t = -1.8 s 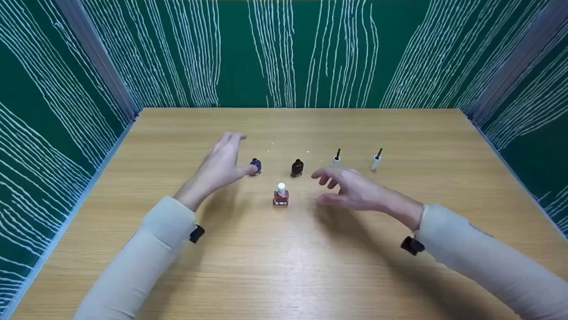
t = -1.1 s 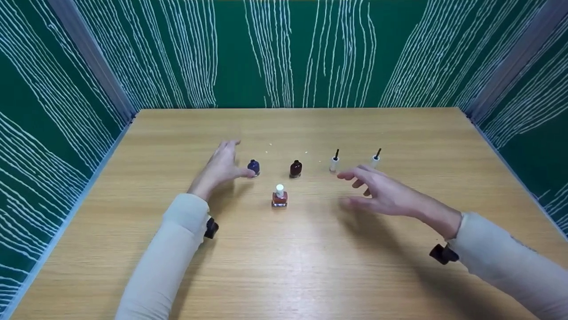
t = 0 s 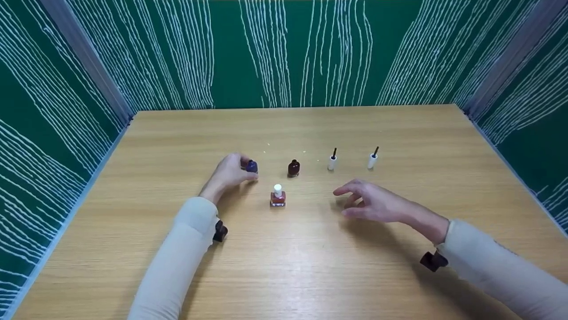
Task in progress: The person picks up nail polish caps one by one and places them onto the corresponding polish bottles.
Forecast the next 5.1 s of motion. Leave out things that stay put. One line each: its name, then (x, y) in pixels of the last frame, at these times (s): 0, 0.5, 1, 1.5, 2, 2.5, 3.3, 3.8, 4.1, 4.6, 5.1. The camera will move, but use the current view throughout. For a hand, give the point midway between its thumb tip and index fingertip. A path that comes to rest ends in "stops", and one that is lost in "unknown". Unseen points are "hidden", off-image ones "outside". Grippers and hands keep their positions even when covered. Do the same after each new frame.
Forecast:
dark blue nail polish bottle: (252, 167) (252, 166) (252, 167) (250, 169) (251, 176) (258, 194) (278, 208) (290, 214) (298, 215) (303, 214) (305, 214)
left hand: (265, 167) (267, 167) (268, 167) (266, 169) (267, 178) (273, 198) (294, 211) (307, 217) (313, 218) (320, 217) (321, 218)
right hand: (351, 201) (362, 200) (366, 197) (373, 189) (377, 186) (379, 186) (383, 181) (387, 166) (389, 161) (384, 159) (381, 161)

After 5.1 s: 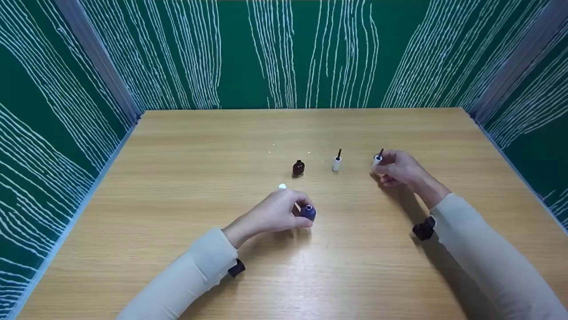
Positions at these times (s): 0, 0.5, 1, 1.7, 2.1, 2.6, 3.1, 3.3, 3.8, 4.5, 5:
white nail polish cap with brush: (377, 161) (372, 164) (360, 172) (351, 186) (349, 200) (352, 204) (347, 206) (345, 207) (338, 206) stops
right hand: (385, 163) (379, 166) (368, 176) (360, 192) (360, 206) (364, 211) (358, 213) (356, 214) (350, 212) stops

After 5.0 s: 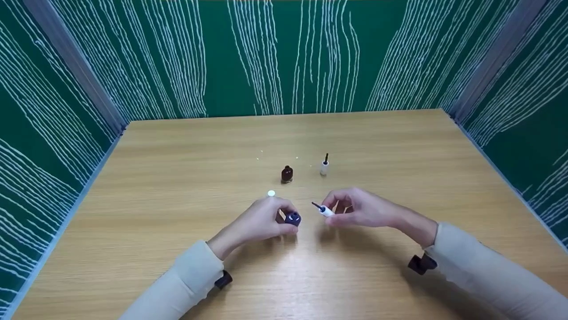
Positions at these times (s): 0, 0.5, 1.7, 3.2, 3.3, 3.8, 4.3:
white nail polish cap with brush: (325, 211) (323, 210) (325, 209) (320, 199) (319, 200) (316, 203) (315, 204)
right hand: (337, 217) (335, 215) (337, 210) (330, 201) (329, 202) (325, 204) (324, 206)

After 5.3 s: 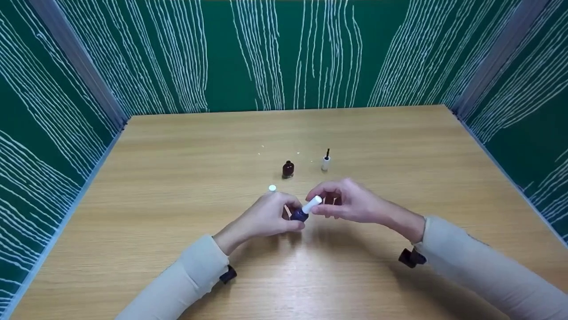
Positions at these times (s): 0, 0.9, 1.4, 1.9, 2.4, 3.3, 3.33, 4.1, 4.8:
right hand: (321, 207) (324, 208) (326, 210) (328, 207) (330, 204) (333, 205) stops

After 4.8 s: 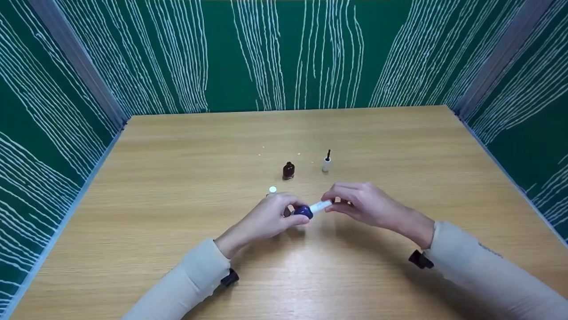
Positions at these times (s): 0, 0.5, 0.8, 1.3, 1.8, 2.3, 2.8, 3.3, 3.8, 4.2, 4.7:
white nail polish cap with brush: (320, 206) (315, 208) (315, 211) (316, 211) (315, 211) (313, 208) (314, 209) (313, 208) (316, 217) (316, 209) (317, 211)

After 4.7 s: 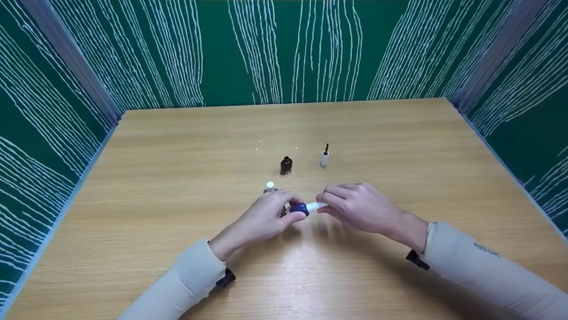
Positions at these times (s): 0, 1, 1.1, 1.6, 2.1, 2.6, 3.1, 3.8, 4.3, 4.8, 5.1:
dark blue nail polish bottle: (299, 210) (304, 205) (308, 203) (319, 198) stops
white nail polish cap with brush: (315, 206) (320, 197) (320, 195) (326, 185) stops
left hand: (316, 209) (320, 205) (323, 203) (332, 195) (333, 195) (331, 195) (331, 192) (327, 193) (326, 194) (317, 181) (303, 163)
right hand: (330, 205) (330, 202) (332, 199) (338, 199) (337, 199) (335, 194) (337, 193) (337, 190) (337, 190) (345, 180) (350, 175)

